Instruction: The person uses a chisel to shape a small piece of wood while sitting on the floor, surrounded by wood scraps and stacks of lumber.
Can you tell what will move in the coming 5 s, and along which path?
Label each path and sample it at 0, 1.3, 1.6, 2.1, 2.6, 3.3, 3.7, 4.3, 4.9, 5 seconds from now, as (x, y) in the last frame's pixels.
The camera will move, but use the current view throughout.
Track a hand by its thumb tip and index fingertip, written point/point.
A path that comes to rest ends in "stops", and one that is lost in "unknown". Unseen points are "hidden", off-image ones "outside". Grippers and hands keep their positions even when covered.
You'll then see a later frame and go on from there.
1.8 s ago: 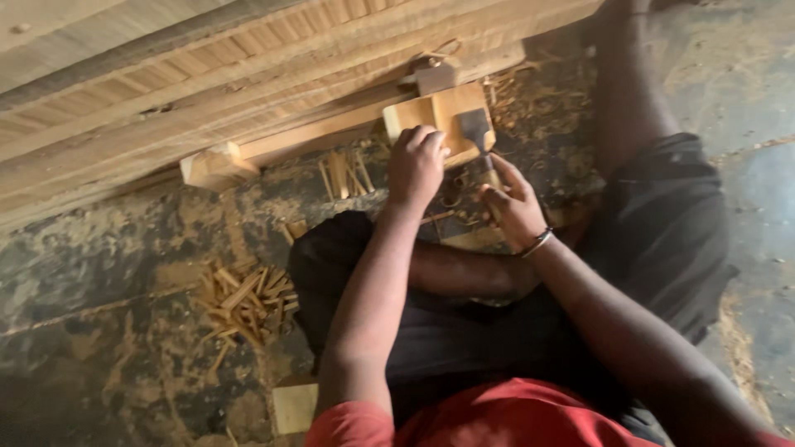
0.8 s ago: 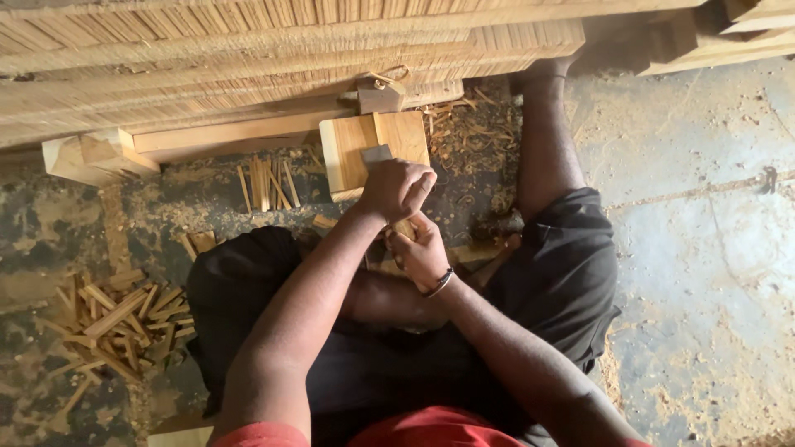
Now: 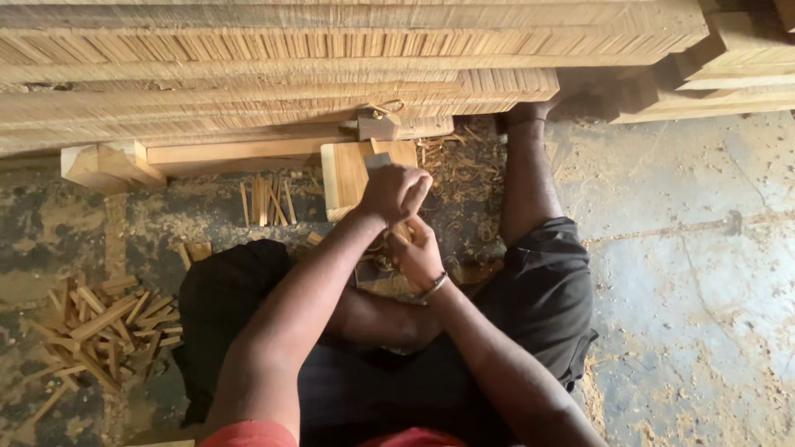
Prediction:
wide-blade chisel with wooden handle: (391, 199) (455, 195) (437, 202) (421, 208) (410, 215) (389, 204) (388, 187) (446, 189) (447, 212) (450, 203)
left hand: (428, 182)/(422, 188) (387, 177)/(374, 180) (393, 180)/(384, 170) (380, 185)/(379, 166) (380, 186)/(377, 165) (418, 197)/(413, 202) (416, 177)/(411, 187) (312, 316)/(303, 304) (303, 370)/(292, 371) (311, 350)/(300, 354)
right hand: (387, 232)/(386, 222) (463, 211)/(453, 202) (448, 214)/(438, 199) (424, 221)/(420, 199) (408, 234)/(410, 206) (383, 236)/(382, 222) (382, 217)/(381, 206) (439, 212)/(450, 178) (437, 221)/(452, 193) (440, 221)/(455, 192)

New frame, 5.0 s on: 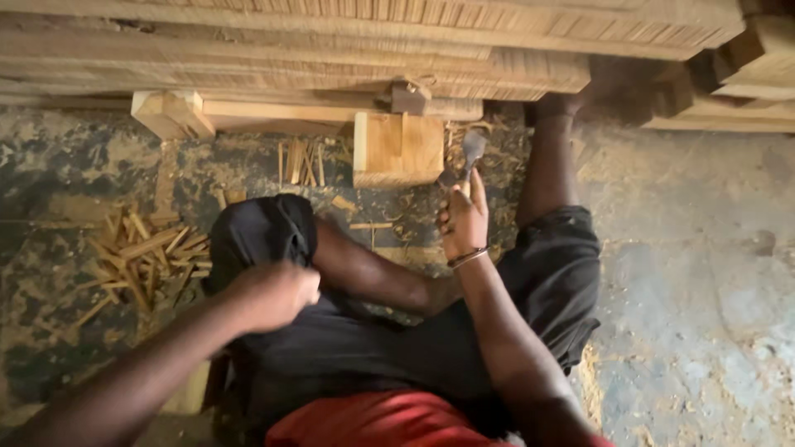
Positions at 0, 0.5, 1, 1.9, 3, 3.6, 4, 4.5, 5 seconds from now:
wide-blade chisel with wooden handle: (467, 179) (469, 186) (442, 184) (425, 192) (448, 188) (441, 184) (438, 191) (418, 203) (412, 200)
thin wooden strip: hidden hidden hidden hidden (400, 150) (406, 134) stops
left hand: (323, 290)/(313, 292) (388, 125)/(380, 110) (275, 147)/(259, 147) (166, 205)/(171, 204) (403, 125)/(403, 124) (408, 156)/(408, 152) (409, 158)/(411, 144) (456, 210)/(452, 211) (454, 200)/(443, 208)
right hand: (456, 193)/(473, 170) (460, 194)/(477, 172) (430, 198)/(443, 170) (415, 210)/(432, 179) (440, 199)/(455, 176) (432, 201)/(447, 177) (429, 211)/(444, 181) (410, 238)/(411, 232) (406, 236)/(406, 227)

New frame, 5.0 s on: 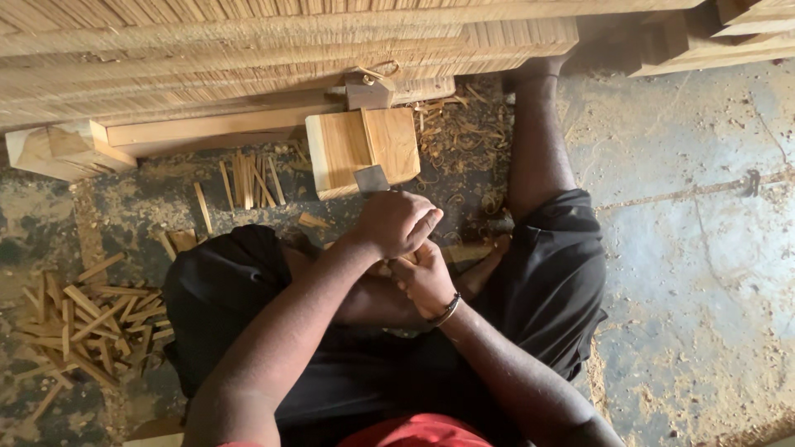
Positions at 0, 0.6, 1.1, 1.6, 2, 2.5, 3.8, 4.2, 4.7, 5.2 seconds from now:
wide-blade chisel with wooden handle: (390, 217) (391, 218) (390, 212) (384, 155) (452, 169) (432, 204) (377, 191) (375, 153) (392, 227) (383, 221)
left hand: (439, 215)/(427, 222) (439, 215)/(426, 222) (438, 209)/(420, 219) (430, 145)/(406, 160) (376, 172)/(383, 169) (379, 166)/(371, 152) (425, 188)/(408, 195) (423, 149)/(406, 162) (431, 223)/(414, 231) (423, 209)/(410, 215)
right hand: (390, 259)/(388, 249) (389, 256)/(389, 251) (387, 250)/(387, 244) (376, 190)/(378, 183) (425, 200)/(454, 161) (418, 232)/(439, 191) (371, 225)/(373, 219) (374, 193)/(376, 182) (385, 258)/(388, 250) (375, 251)/(376, 243)

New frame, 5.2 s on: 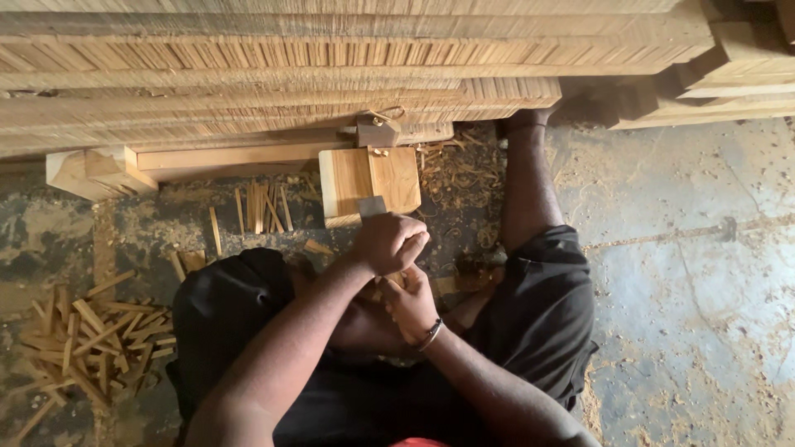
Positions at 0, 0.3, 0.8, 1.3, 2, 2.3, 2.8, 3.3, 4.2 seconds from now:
wide-blade chisel with wooden handle: (386, 246) (386, 242) (384, 215) (389, 190) (448, 215) (411, 219) (409, 229) (395, 252) (387, 245)
thin wooden strip: (371, 173) (371, 173) (371, 173) (379, 173) (390, 174) (371, 167) stops
left hand: (424, 236)/(412, 241) (425, 237)/(411, 243) (424, 210)/(413, 217) (386, 166)/(389, 177) (370, 181)/(367, 184) (373, 189)/(368, 186) (372, 192)/(374, 190) (432, 247)/(422, 250) (427, 236)/(420, 239)
right hand: (378, 274)/(379, 267) (378, 275)/(380, 269) (379, 249)/(380, 244) (386, 222)/(395, 186) (433, 231)/(453, 199) (404, 244)/(418, 209) (404, 254)/(414, 219) (387, 283)/(390, 268) (379, 275)/(380, 266)

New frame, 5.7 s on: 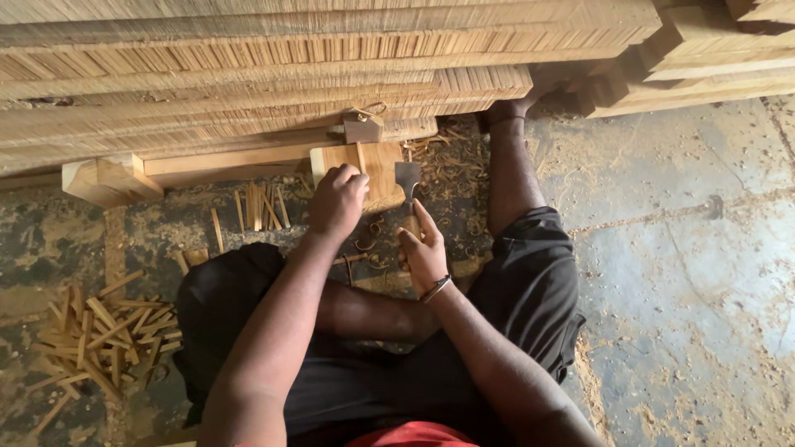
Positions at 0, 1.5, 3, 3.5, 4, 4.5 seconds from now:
wide-blade chisel with wooden handle: (410, 211) (377, 228) (367, 179) (425, 190) (412, 195) (402, 205)
left hand: (367, 187)/(366, 179) (413, 221)/(404, 225) (401, 156)/(399, 164) (354, 158)/(348, 143) (371, 193)/(370, 180) (356, 185)/(357, 178)
right hand: (398, 231)/(415, 200) (373, 262)/(374, 254) (367, 208)/(369, 189) (410, 210)/(431, 179) (402, 219)/(419, 187) (392, 228)/(407, 196)

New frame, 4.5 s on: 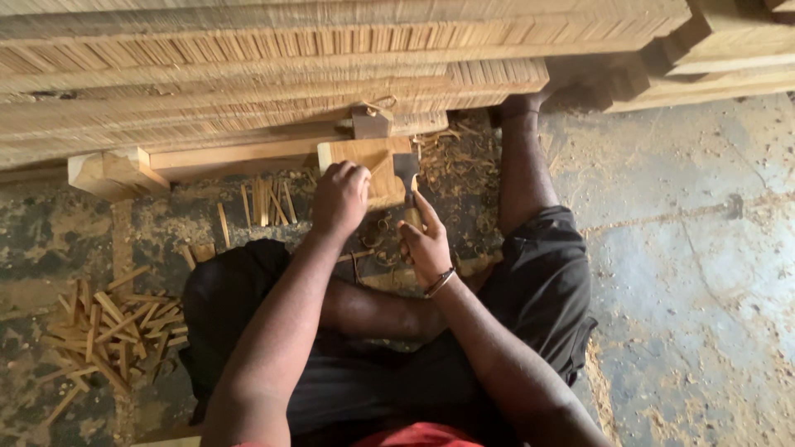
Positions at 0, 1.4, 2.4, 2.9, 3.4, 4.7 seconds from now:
wide-blade chisel with wooden handle: (410, 202) (410, 203) (408, 226) (393, 222) (390, 207) (487, 187)
thin wooden strip: (379, 165) (363, 156) (373, 153) (373, 153) (373, 153) hidden
left hand: (363, 181)/(364, 174) (348, 176)/(354, 169) (404, 195)/(402, 185) (433, 215)/(428, 218) (429, 195)/(414, 208) (418, 181)/(418, 171)
right hand: (400, 226)/(415, 193) (402, 222)/(415, 193) (401, 257)/(412, 218) (392, 256)/(392, 247) (390, 237)/(390, 231) (470, 201)/(495, 177)

